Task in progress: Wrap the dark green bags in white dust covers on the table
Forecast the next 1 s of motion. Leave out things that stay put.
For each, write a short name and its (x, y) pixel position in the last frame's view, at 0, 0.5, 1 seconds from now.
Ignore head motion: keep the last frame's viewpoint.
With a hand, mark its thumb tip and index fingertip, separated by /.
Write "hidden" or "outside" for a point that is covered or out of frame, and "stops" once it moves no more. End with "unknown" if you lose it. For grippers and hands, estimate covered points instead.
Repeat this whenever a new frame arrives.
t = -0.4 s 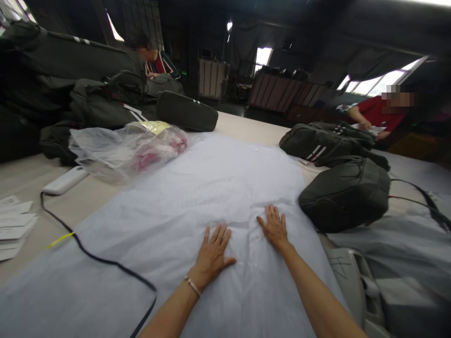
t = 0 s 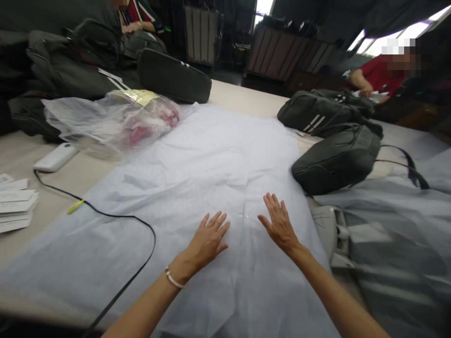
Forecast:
white dust cover: (204, 202) (201, 215) (188, 218)
left hand: (227, 243)/(230, 224) (205, 314)/(220, 298) (203, 317)/(220, 312)
right hand: (260, 215)/(264, 197) (244, 305)/(227, 273) outside/(239, 337)

